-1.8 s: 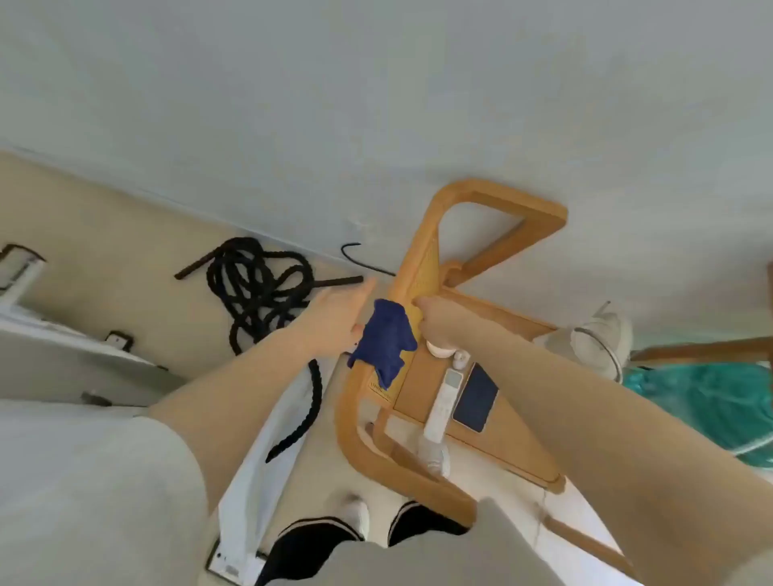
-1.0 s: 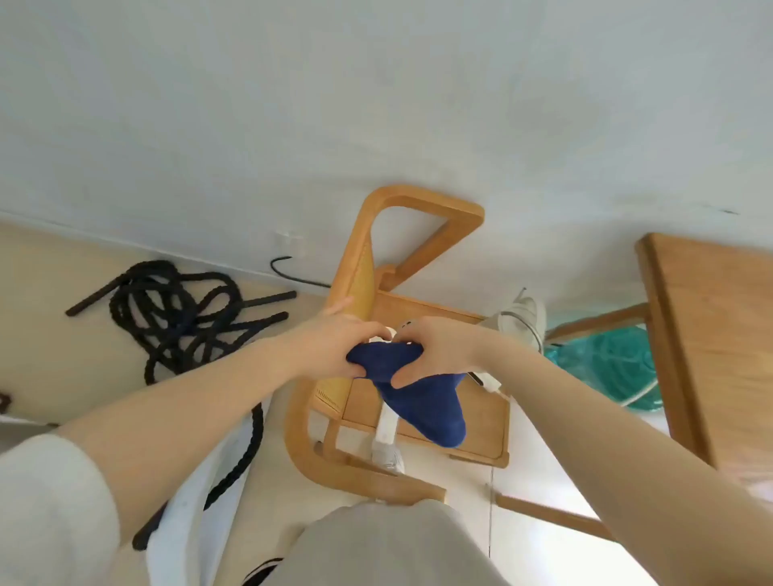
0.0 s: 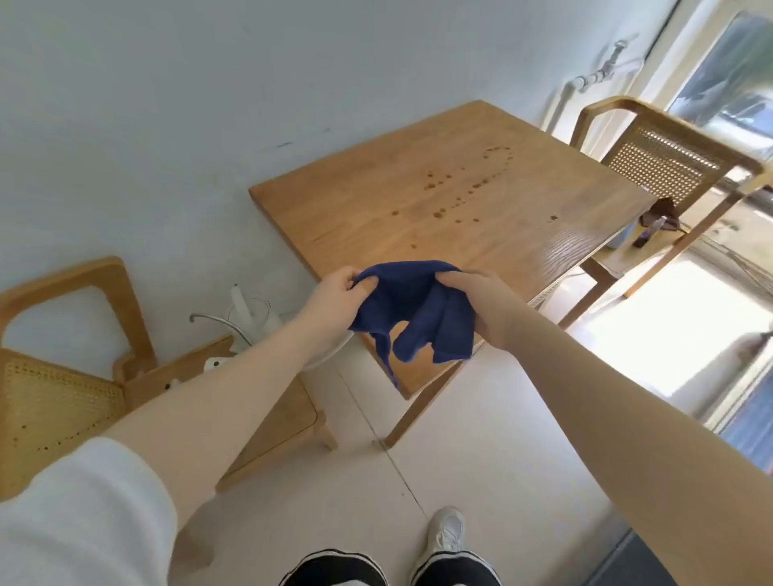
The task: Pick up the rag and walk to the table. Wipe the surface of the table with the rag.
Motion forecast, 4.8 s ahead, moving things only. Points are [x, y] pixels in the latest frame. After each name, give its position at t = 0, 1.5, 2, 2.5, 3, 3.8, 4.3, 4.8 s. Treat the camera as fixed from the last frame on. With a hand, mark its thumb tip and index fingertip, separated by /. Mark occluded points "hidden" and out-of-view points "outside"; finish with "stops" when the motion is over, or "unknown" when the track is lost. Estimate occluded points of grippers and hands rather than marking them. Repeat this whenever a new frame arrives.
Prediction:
blue rag: [414, 308] [326, 200] [290, 181] [291, 179] [299, 176] [306, 175] [323, 170] [343, 164]
left hand: [373, 275]/[374, 288] [342, 237]/[287, 235] [337, 241]/[276, 217] [343, 240]/[278, 216] [343, 239]/[277, 215] [343, 239]/[277, 214] [343, 238]/[285, 201] [368, 214]/[317, 197]
right hand: [438, 272]/[435, 280] [324, 234]/[296, 228] [264, 203]/[250, 200] [273, 190]/[259, 188] [285, 186]/[270, 186] [293, 190]/[277, 182] [306, 178]/[293, 171] [330, 173]/[316, 166]

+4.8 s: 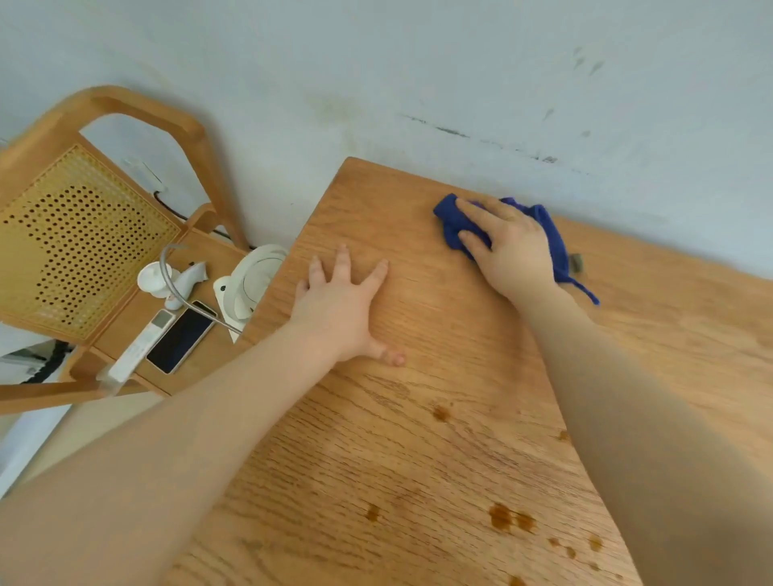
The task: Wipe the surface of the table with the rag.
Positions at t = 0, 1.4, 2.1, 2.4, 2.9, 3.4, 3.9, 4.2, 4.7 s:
blue rag: [504, 233] [505, 258] [520, 283] [558, 242] [588, 247] [601, 242] [623, 260] [632, 341] [649, 324]
left hand: [408, 360]/[386, 252] [410, 346]/[385, 251] [411, 348]/[416, 260] [405, 350]/[413, 263] [509, 334]/[487, 271] [535, 388]/[488, 281] stops
right hand: [463, 230]/[462, 199] [465, 255]/[463, 230] [479, 294]/[468, 265] [512, 238]/[520, 202] [553, 240]/[559, 202] [562, 239]/[552, 209] [585, 257]/[569, 227] [600, 354]/[567, 321] [616, 323]/[593, 295]

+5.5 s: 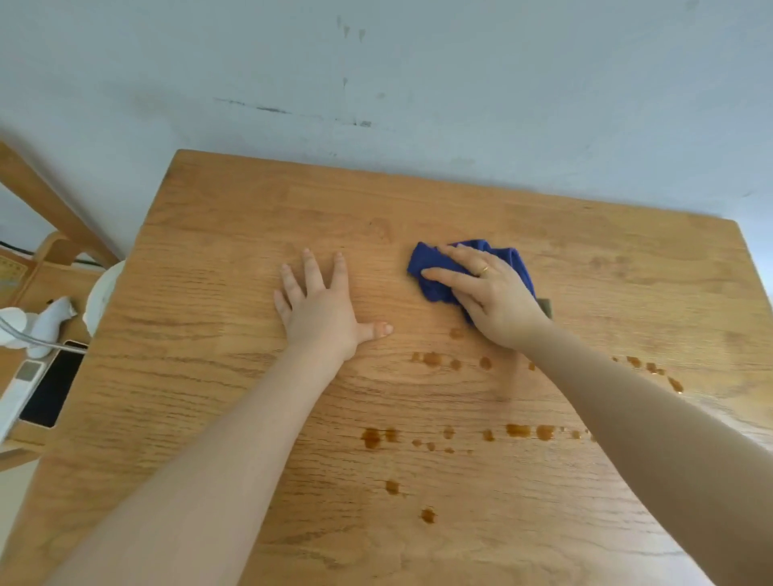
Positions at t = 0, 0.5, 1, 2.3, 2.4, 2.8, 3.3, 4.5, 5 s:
blue rag: [471, 275] [508, 296] [549, 270] [574, 241] [572, 221] [587, 259] [581, 284] [634, 294] [669, 282]
left hand: [395, 322]/[337, 246] [412, 305]/[392, 243] [520, 306]/[471, 244] [530, 325]/[488, 243] [530, 326]/[489, 244] [533, 323]/[490, 241] [535, 325]/[491, 244] [544, 323]/[498, 271] [686, 333]/[598, 284]
right hand: [456, 282]/[429, 269] [491, 311]/[461, 295] [533, 277]/[501, 261] [558, 244]/[528, 228] [552, 221]/[530, 202] [572, 260]/[542, 243] [575, 296]/[543, 268] [630, 306]/[587, 293] [662, 297]/[621, 281]

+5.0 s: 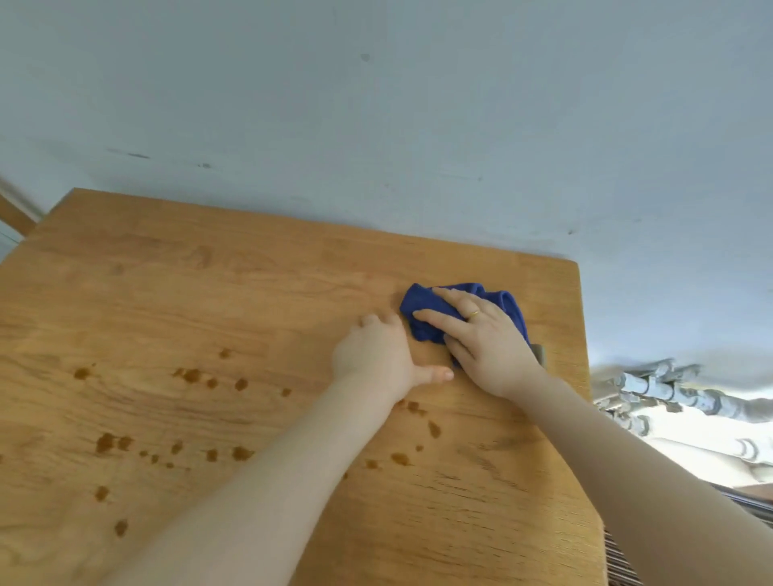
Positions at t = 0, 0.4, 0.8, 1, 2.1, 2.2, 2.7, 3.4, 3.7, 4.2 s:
blue rag: [463, 317] [497, 301] [537, 271] [541, 321] [544, 407] [542, 393] [535, 388] [509, 375] [473, 452] [486, 442]
left hand: [451, 369]/[391, 314] [450, 391]/[389, 313] [447, 390]/[387, 313] [446, 387]/[387, 310] [421, 355]/[397, 322] [431, 397]/[398, 340] [404, 489]/[351, 368] [347, 491]/[357, 366] [342, 500]/[355, 366] [370, 471]/[355, 360]
right hand: [448, 332]/[420, 313] [478, 311]/[455, 293] [517, 275]/[501, 251] [524, 334]/[498, 313] [528, 431]/[494, 406] [526, 408]/[495, 383] [516, 402]/[485, 376] [477, 374]/[464, 341] [449, 471]/[419, 436] [468, 459]/[438, 426]

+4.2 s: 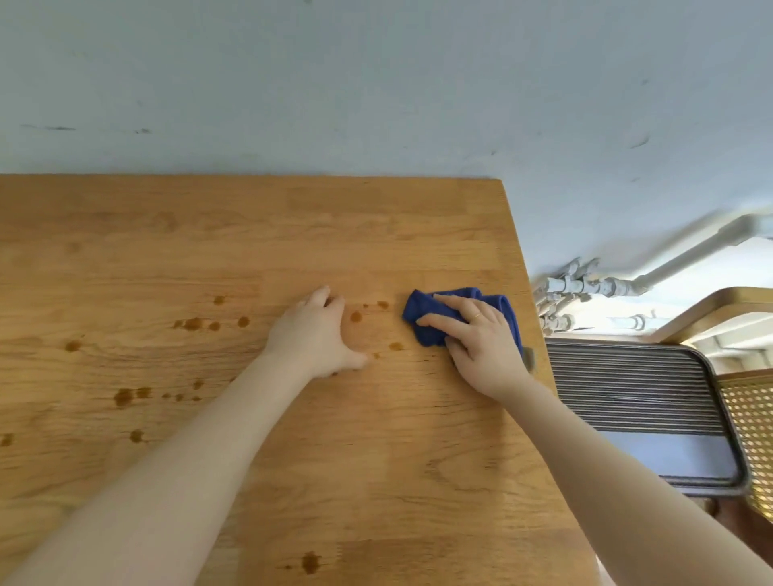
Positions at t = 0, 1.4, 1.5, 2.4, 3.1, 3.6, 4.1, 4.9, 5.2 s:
blue rag: [460, 319] [457, 269] [454, 273] [407, 306] [398, 289] [383, 288] [379, 307] [350, 318] [340, 310]
left hand: [377, 360]/[343, 282] [413, 369]/[366, 270] [399, 377]/[358, 273] [333, 394]/[306, 284] [333, 395]/[304, 285] [331, 395]/[303, 286] [334, 390]/[304, 287] [291, 403]/[246, 296] [247, 401]/[203, 303]
right hand: [450, 334]/[421, 319] [443, 278]/[417, 264] [436, 284]/[413, 266] [390, 313]/[369, 293] [378, 296]/[363, 280] [370, 299]/[346, 282] [365, 325]/[341, 309] [335, 335]/[309, 320] [323, 322]/[300, 309]

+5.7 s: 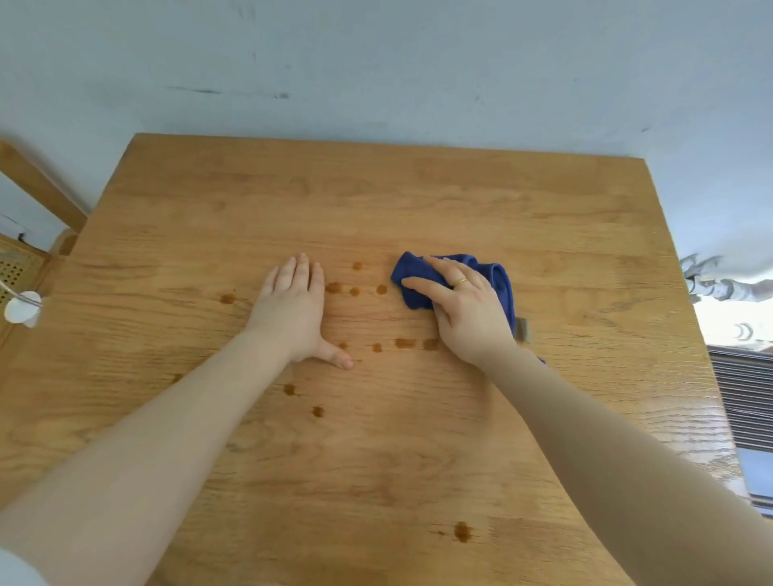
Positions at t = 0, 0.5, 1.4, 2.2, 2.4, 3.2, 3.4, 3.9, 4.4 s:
blue rag: [453, 285] [413, 294] [381, 248] [380, 279] [369, 233] [331, 291] [332, 268] [310, 272] [280, 283]
left hand: [361, 364]/[318, 254] [359, 364]/[316, 254] [359, 365]/[314, 257] [360, 359]/[289, 255] [361, 359]/[295, 244] [252, 361]/[237, 250] [252, 351]/[242, 243] [253, 348]/[245, 248] [250, 349]/[197, 237]
right hand: [439, 296]/[412, 282] [402, 312]/[373, 302] [367, 258]/[344, 247] [373, 292]/[342, 292] [351, 245]/[322, 223] [326, 311]/[294, 304] [321, 277]/[297, 270] [296, 284]/[273, 276] [267, 307]/[246, 275]

